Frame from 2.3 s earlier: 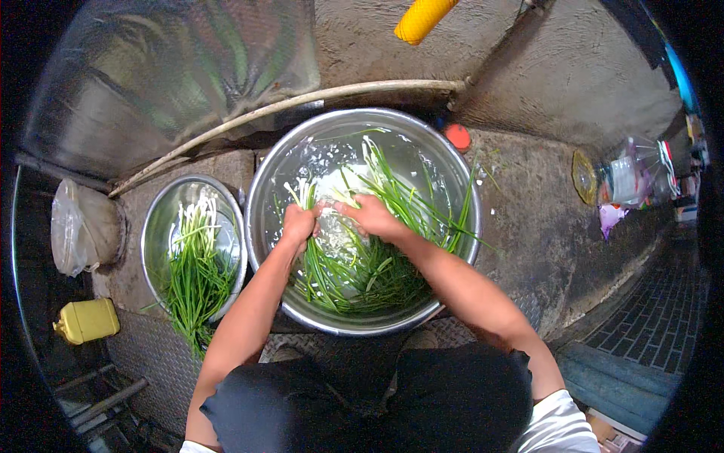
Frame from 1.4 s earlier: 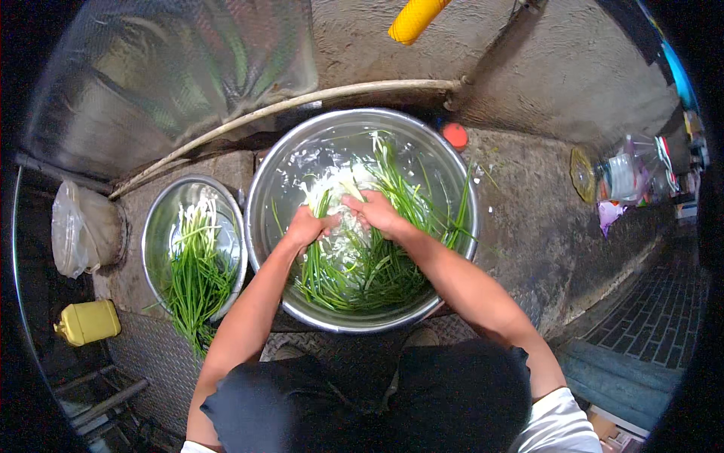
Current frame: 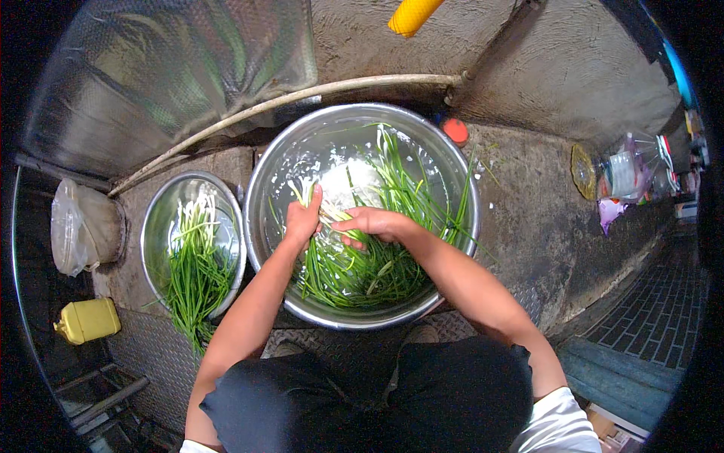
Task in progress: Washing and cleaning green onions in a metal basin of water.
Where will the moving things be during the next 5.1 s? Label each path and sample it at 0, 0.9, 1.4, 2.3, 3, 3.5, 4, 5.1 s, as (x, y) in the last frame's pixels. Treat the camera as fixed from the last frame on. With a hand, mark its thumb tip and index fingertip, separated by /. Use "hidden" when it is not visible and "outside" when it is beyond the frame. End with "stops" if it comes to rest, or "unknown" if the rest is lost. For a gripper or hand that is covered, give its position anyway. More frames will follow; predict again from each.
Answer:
bunch of green onions: (328, 251) (334, 248) (336, 250) (333, 249) (336, 242) (335, 226) (327, 237) (298, 173)
left hand: (322, 188)/(324, 209) (332, 193)/(332, 202) (331, 196)/(328, 207) (320, 198)/(330, 202) (320, 188)/(327, 190) (322, 178)/(324, 179) (316, 200)/(310, 201) (279, 103)/(284, 115)
right hand: (334, 223)/(337, 232) (341, 192)/(337, 193) (335, 215)/(334, 215) (337, 208)/(334, 214) (338, 230)/(339, 233) (406, 228)/(408, 225) (391, 248)/(393, 239) (343, 262)/(342, 255)

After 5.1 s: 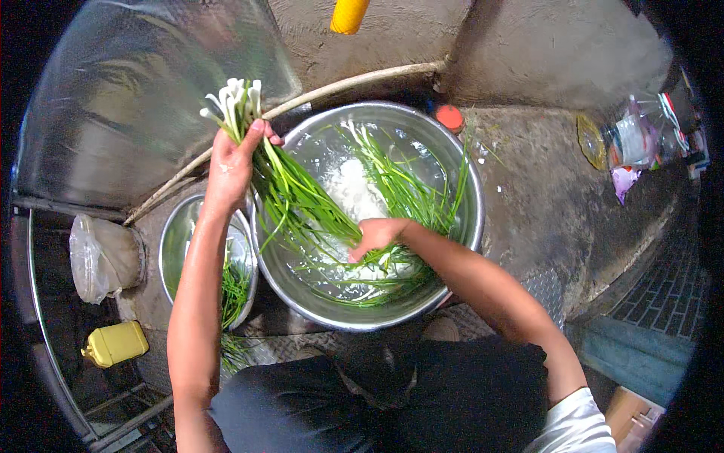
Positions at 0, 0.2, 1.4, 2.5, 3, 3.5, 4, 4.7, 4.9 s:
bunch of green onions: (287, 183) (278, 181) (177, 141) (192, 275) stops
bunch of green onions: (405, 190) (405, 190) (405, 190) (405, 190) (405, 190) (392, 204) (381, 230) (366, 224) (364, 224)
left hand: (261, 119)/(269, 129) (238, 117)/(247, 119) (116, 85)/(126, 70) (188, 215)/(189, 218) (196, 213)/(182, 202) (352, 216)/(337, 246) (335, 215)/(323, 216) (357, 197)/(356, 205) (357, 195)/(356, 196)
right hand: (352, 262)/(352, 256) (362, 256)/(366, 245) (363, 200)/(372, 186) (374, 204)/(381, 198) (358, 183)/(371, 164) (375, 195)/(398, 167) (361, 200)/(373, 189) (366, 185)/(362, 188) (363, 194)/(359, 198)

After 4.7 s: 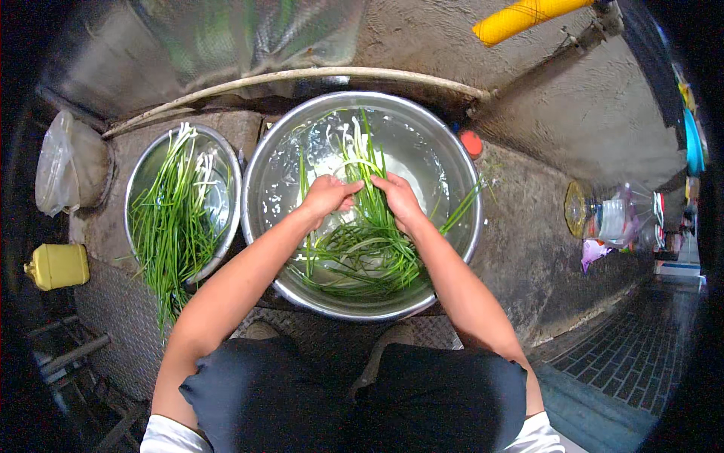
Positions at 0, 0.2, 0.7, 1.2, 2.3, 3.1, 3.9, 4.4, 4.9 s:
bunch of green onions: (371, 215) (369, 215) (377, 213) (374, 208) (370, 226) (363, 237) (360, 240) (361, 242) (373, 241)
left hand: (359, 185)/(355, 192) (360, 183)/(356, 184) (354, 185)/(352, 186) (328, 152)/(336, 153) (351, 154)/(353, 160) (342, 163)/(346, 175) (339, 171)/(341, 185) (352, 201)/(356, 199) (349, 210)/(352, 208)
right hand: (373, 177)/(366, 179) (367, 184)/(360, 187) (402, 182)/(401, 186) (390, 158)/(400, 149) (378, 154)/(370, 167) (380, 173)/(386, 175) (359, 173)/(357, 177) (356, 173)/(354, 177) (365, 169)/(365, 172)

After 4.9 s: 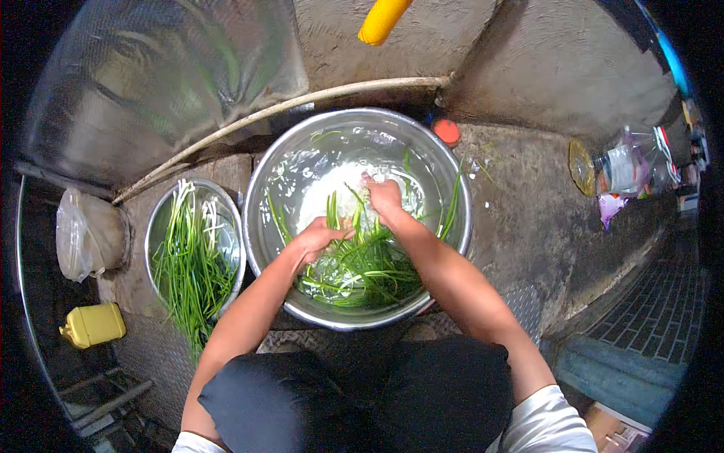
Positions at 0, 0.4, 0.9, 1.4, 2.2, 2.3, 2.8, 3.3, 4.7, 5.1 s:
bunch of green onions: (364, 251) (352, 257) (355, 258) (355, 262) (356, 261) (352, 259) (345, 259) (344, 257) (367, 237) (365, 233)
left hand: (335, 229)/(338, 226) (337, 223)/(342, 225) (338, 225)/(342, 224) (339, 230)/(342, 230) (323, 213)/(327, 220) (318, 212)/(323, 217) (323, 212)/(331, 224) (316, 205)/(335, 218) (365, 247)/(363, 246) (372, 264)/(372, 249)
right hand: (343, 187)/(345, 189) (337, 192)/(338, 196) (352, 178)/(353, 182) (345, 190)/(346, 190) (361, 171)/(362, 177) (355, 177)/(356, 183) (327, 197)/(325, 203) (336, 184)/(330, 196) (368, 172)/(363, 182) (352, 189)/(353, 194)

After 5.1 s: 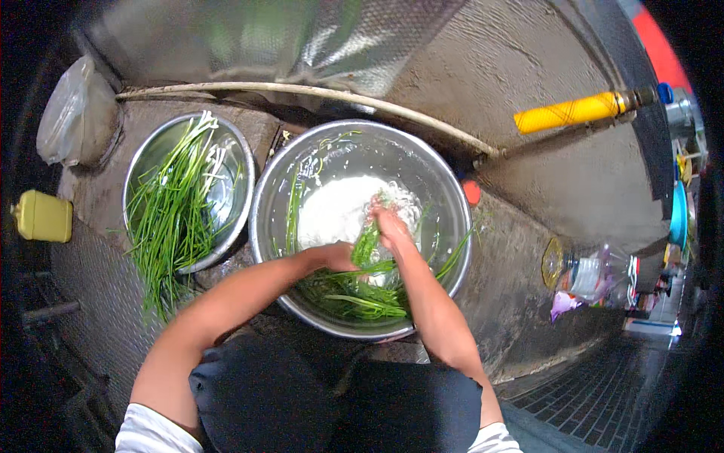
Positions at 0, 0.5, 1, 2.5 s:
bunch of green onions: (364, 247) (374, 221) (348, 255) (446, 95)
left hand: (361, 279)/(363, 264) (333, 281)/(329, 267) (332, 242)/(324, 218) (353, 252)/(343, 215)
right hand: (370, 201)/(368, 206) (407, 170)/(401, 176) (349, 235)/(346, 228) (525, 14)/(504, 9)

